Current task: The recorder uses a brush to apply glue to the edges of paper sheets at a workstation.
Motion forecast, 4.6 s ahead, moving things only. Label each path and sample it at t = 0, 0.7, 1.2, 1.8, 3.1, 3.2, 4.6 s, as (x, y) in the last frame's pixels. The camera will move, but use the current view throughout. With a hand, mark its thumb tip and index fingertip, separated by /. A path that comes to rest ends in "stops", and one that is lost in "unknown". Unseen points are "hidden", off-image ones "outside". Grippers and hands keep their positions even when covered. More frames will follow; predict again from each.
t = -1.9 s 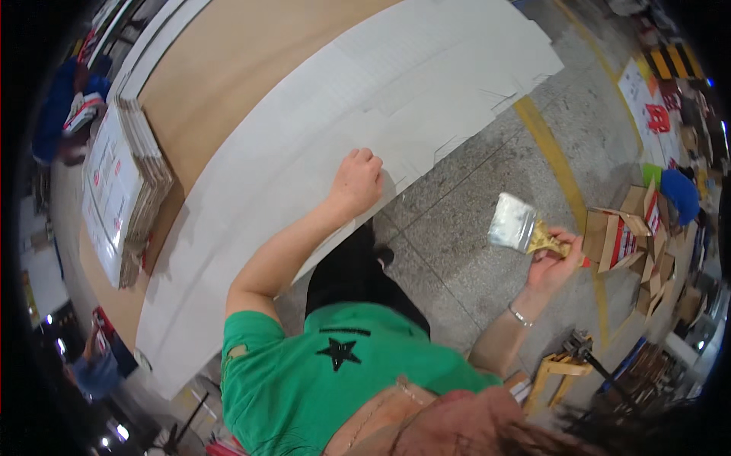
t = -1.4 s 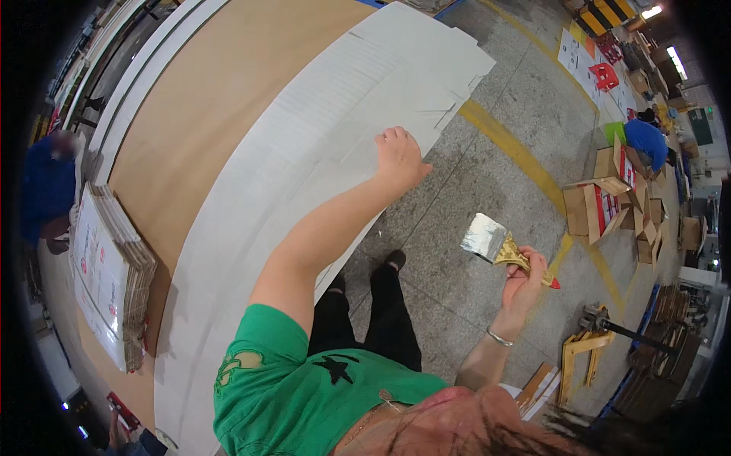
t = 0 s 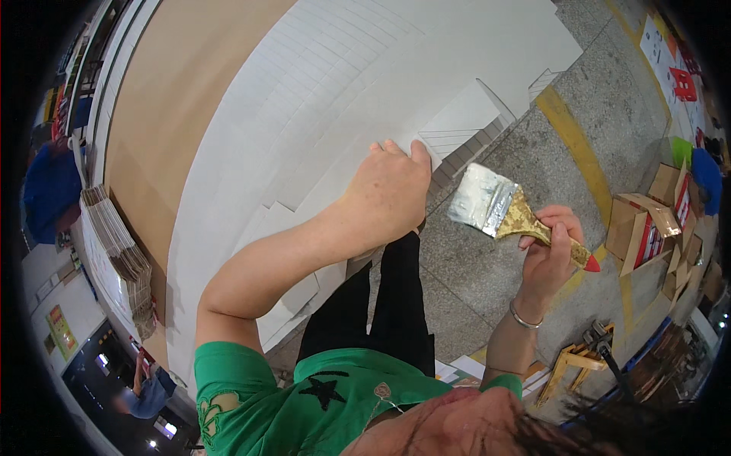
glue brush with gold handle and red tip: (516, 215) (485, 231) (496, 214) (519, 197) (558, 152) (556, 161) (486, 225)
fanned stack of white die-cut paper sheets: (331, 142) (331, 147) (331, 147) (335, 147) (349, 138) (350, 137) (331, 150)
left hand: (409, 188)/(404, 157) (404, 185)/(408, 158) (402, 186)/(405, 155) (403, 196)/(405, 151) (394, 206)/(402, 158) (394, 206)/(402, 159) (406, 186)/(406, 160)
right hand: (557, 226)/(544, 223) (529, 229)/(519, 232) (539, 212)/(528, 216) (563, 189)/(548, 195) (608, 152)/(589, 159) (606, 152)/(588, 159) (535, 207)/(526, 215)

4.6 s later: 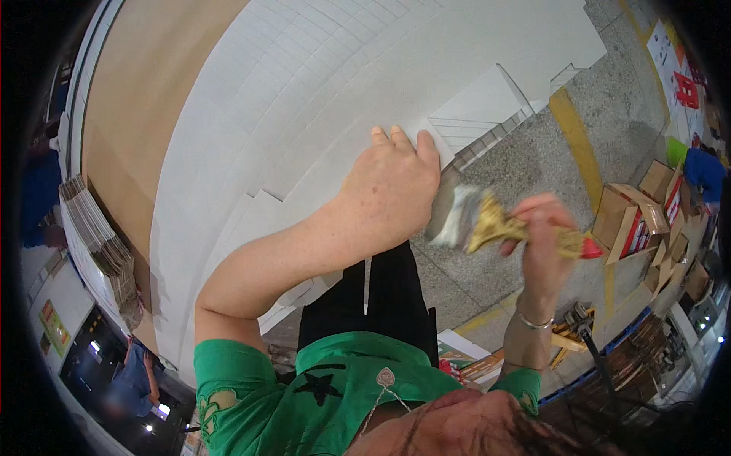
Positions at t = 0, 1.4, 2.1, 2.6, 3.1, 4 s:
glue brush with gold handle and red tip: (495, 225) (475, 299) (465, 271) (470, 242) (430, 266) (379, 295)
fanned stack of white die-cut paper sheets: (326, 131) (264, 202) (269, 199) (267, 205) (257, 213) (249, 222)
left hand: (409, 174)/(410, 145) (357, 240)/(309, 195) (331, 246)/(320, 198) (314, 245)/(315, 201) (314, 248)/(317, 205) (324, 243)/(318, 220)
right hand: (547, 212)/(537, 219) (529, 312)/(503, 308) (517, 288)/(496, 281) (519, 261)/(498, 254) (487, 263)/(469, 262) (422, 294)/(415, 297)

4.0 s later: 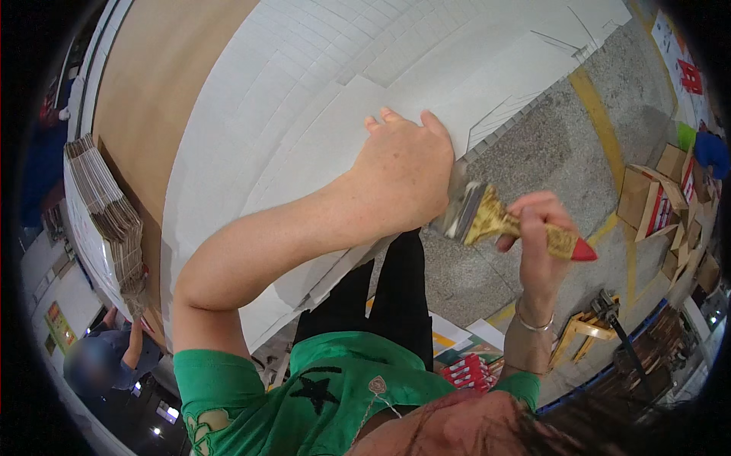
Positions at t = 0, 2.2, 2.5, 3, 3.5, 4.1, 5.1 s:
glue brush with gold handle and red tip: (493, 218) (480, 266) (480, 232) (456, 253) (448, 256) (416, 280) (417, 332)
fanned stack of white die-cut paper sheets: (337, 120) (274, 194) (280, 187) (285, 183) (284, 186) (276, 196) (259, 238)
left hand: (417, 165)/(412, 138) (348, 238)/(327, 193) (337, 239)/(327, 224) (337, 242)/(331, 206) (342, 240)/(334, 229) (343, 241)/(339, 239) (369, 262)/(341, 215)
right hand: (547, 205)/(535, 213) (529, 283)/(511, 277) (528, 247)/(512, 241) (503, 254)/(488, 253) (485, 258)/(475, 260) (442, 293)/(437, 300) (452, 348)/(440, 345)

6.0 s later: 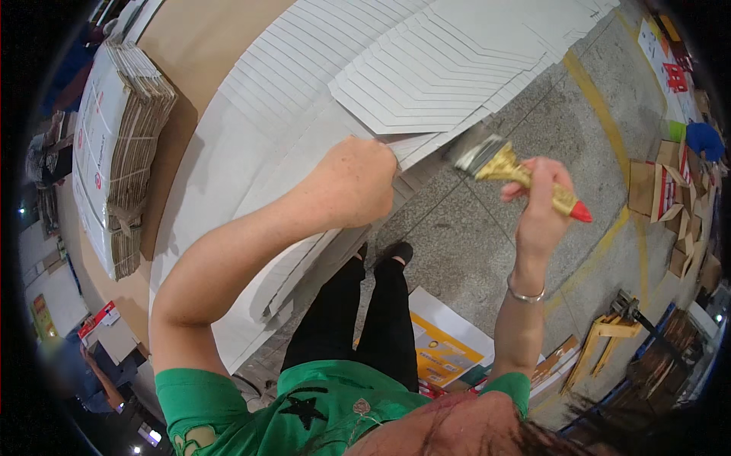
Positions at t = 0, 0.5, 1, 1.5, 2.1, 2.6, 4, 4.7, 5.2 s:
glue brush with gold handle and red tip: (505, 166) (512, 162) (438, 236) (423, 250) (450, 301) (440, 263) (350, 319) (384, 357) (353, 340)
fanned stack of white die-cut paper sheets: (314, 137) (311, 142) (300, 142) (300, 151) (259, 221) (258, 213) (243, 232) (232, 270) (225, 267)
left hand: (376, 184)/(369, 172) (383, 184)/(375, 176) (381, 184)/(376, 186) (391, 181)/(385, 181) (331, 255)/(294, 222) (308, 256)/(305, 231) (315, 260)/(312, 249) (303, 301)/(261, 272) (268, 305)/(262, 285)
right hand: (542, 163)/(530, 168) (546, 157)/(538, 164) (469, 226)/(465, 236) (451, 245)/(452, 251) (492, 312)/(478, 310) (482, 273)/(468, 268) (361, 321)/(363, 323) (411, 369)/(403, 365) (381, 354)/(373, 347)

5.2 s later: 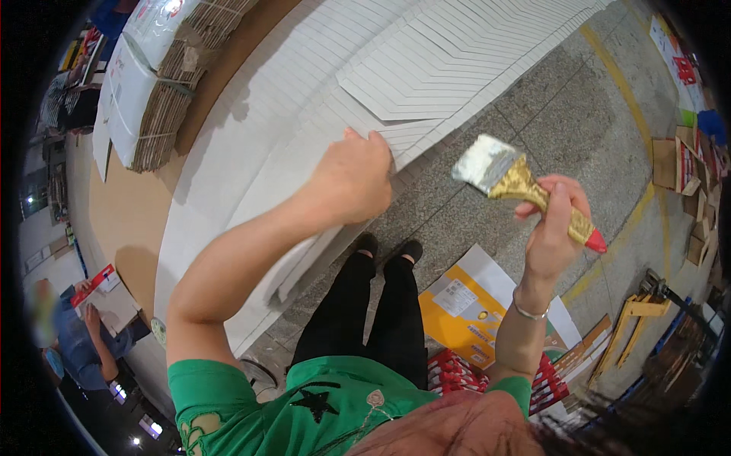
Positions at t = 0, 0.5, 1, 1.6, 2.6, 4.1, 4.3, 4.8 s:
glue brush with gold handle and red tip: (519, 184) (488, 160) (466, 204) (435, 223) (432, 236) (388, 328) (387, 340) (358, 336)
fanned stack of white die-cut paper sheets: (314, 131) (313, 131) (306, 137) (303, 140) (265, 198) (250, 233) (250, 233) (234, 261)
left hand: (372, 179)/(364, 154) (376, 174)/(372, 162) (377, 176)/(375, 177) (388, 171)/(384, 168) (313, 243)/(311, 220) (326, 251)/(312, 228) (306, 283)/(273, 248) (274, 289)/(265, 266)
right hand: (560, 186)/(544, 186) (513, 153)/(509, 159) (481, 207)/(481, 211) (448, 230)/(451, 234) (469, 243)/(460, 242) (410, 345)/(403, 341) (414, 353)/(406, 348) (388, 348)/(380, 342)

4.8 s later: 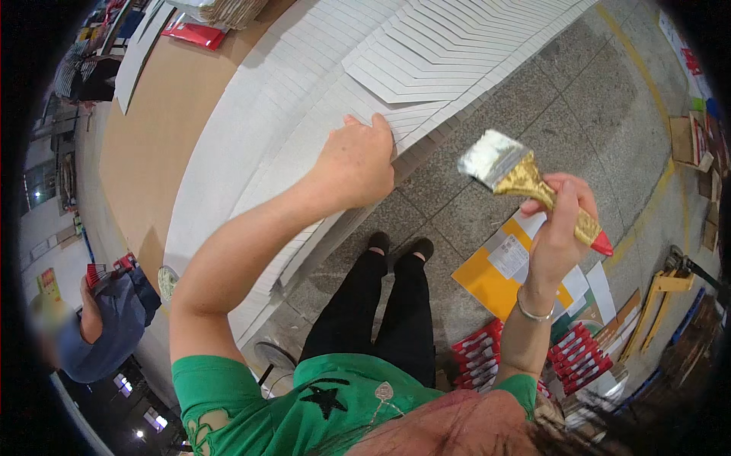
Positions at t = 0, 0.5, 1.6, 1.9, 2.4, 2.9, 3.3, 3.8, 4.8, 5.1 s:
glue brush with gold handle and red tip: (523, 180) (498, 135) (441, 193) (459, 233) (436, 186) (431, 240) (401, 242) (394, 270) (434, 199) (415, 229)
fanned stack of white die-cut paper sheets: (320, 125) (318, 113) (307, 123) (303, 124) (305, 106) (294, 148) (266, 179) (257, 183) (265, 177) (264, 180)
left hand: (375, 159)/(367, 129) (379, 154)/(374, 123) (390, 149)/(387, 147) (391, 146)/(387, 140) (386, 130)/(382, 128) (392, 178)/(365, 140) (334, 228)/(317, 167) (319, 213)/(318, 196) (316, 219)/(317, 214) (316, 216)/(322, 204)
right hand: (568, 179)/(554, 179) (520, 136)/(516, 144) (442, 208)/(449, 211) (476, 230)/(475, 222) (437, 167)/(464, 122) (431, 228)/(432, 202) (397, 230)/(412, 185) (393, 252)/(403, 234) (473, 198)/(469, 203) (446, 218)/(443, 223)

